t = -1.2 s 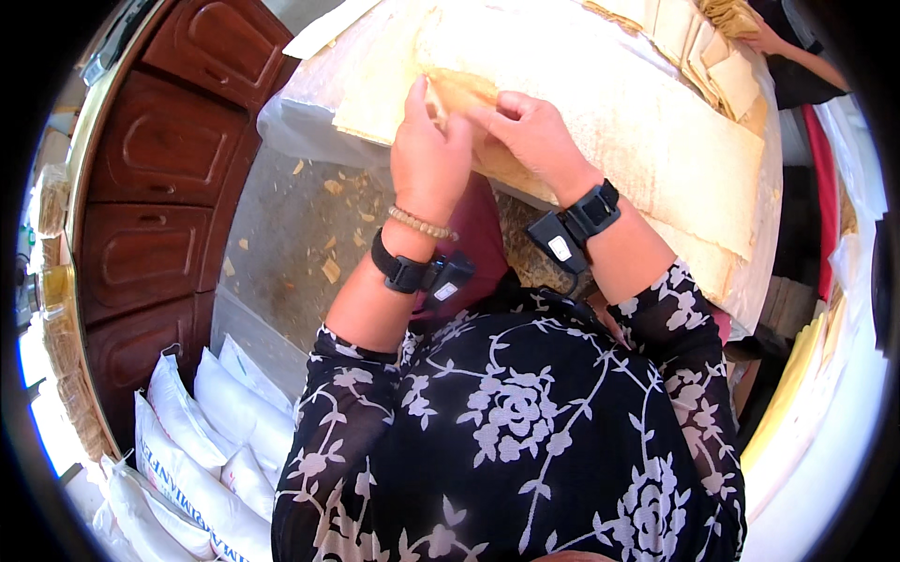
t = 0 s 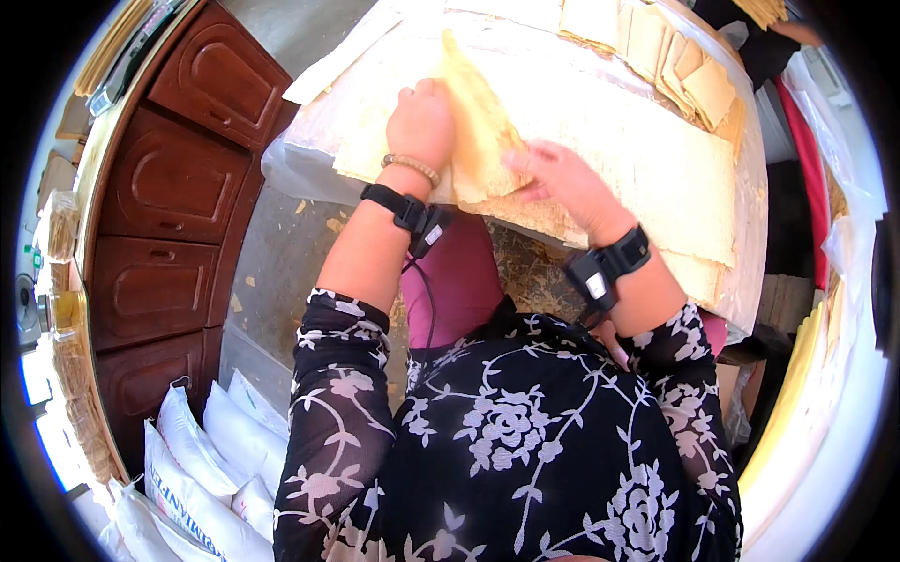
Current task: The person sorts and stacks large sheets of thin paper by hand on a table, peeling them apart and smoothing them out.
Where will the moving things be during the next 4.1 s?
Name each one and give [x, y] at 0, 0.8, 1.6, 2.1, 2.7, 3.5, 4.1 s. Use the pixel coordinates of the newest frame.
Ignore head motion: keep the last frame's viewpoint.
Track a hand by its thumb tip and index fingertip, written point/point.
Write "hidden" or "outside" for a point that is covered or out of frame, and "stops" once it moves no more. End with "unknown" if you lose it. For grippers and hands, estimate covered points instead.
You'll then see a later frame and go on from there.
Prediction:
large thin pale yellow sheet: [513, 129] [516, 132] [644, 150] [661, 173] [725, 209] [772, 234] hidden
left hand: [439, 105]/[440, 93] [444, 108]/[452, 87] [441, 111]/[456, 90] [567, 116]/[569, 96] [555, 153]/[565, 132] [555, 149]/[562, 123] [498, 207]/[503, 195]
right hand: [508, 147]/[509, 161] [519, 124]/[524, 144] [723, 118]/[701, 115] [743, 151]/[721, 141] [834, 234]/[824, 218] [844, 235]/[833, 213] [636, 270]/[604, 264]

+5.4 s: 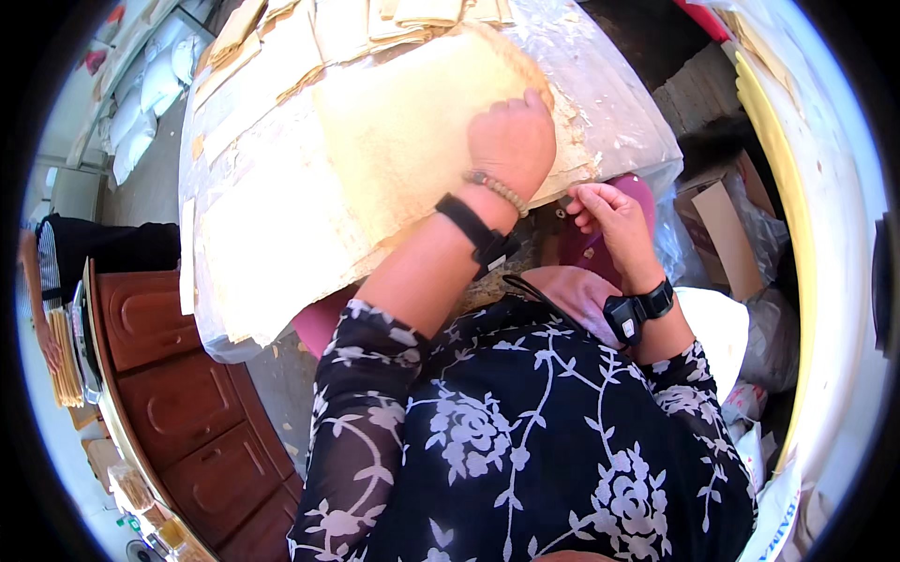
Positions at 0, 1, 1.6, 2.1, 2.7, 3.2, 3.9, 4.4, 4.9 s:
large thin pale yellow sheet: [422, 133] [455, 149] [439, 149] [459, 137] [470, 120] [426, 128] [437, 173] [437, 187] [425, 162]
left hand: [535, 118]/[524, 116] [337, 195]/[314, 193] [331, 184]/[328, 184] [369, 170]/[358, 172] [380, 135]/[389, 139] [348, 187]/[345, 160] [371, 234]/[347, 212] [343, 269]/[336, 236] [360, 210]/[349, 224]
right hand: [581, 188]/[568, 191] [583, 184]/[569, 185] [539, 143]/[552, 148] [579, 106]/[573, 104] [488, 194]/[467, 147] outside [544, 214]/[508, 182] [519, 212]/[504, 194] [480, 133]/[507, 138]

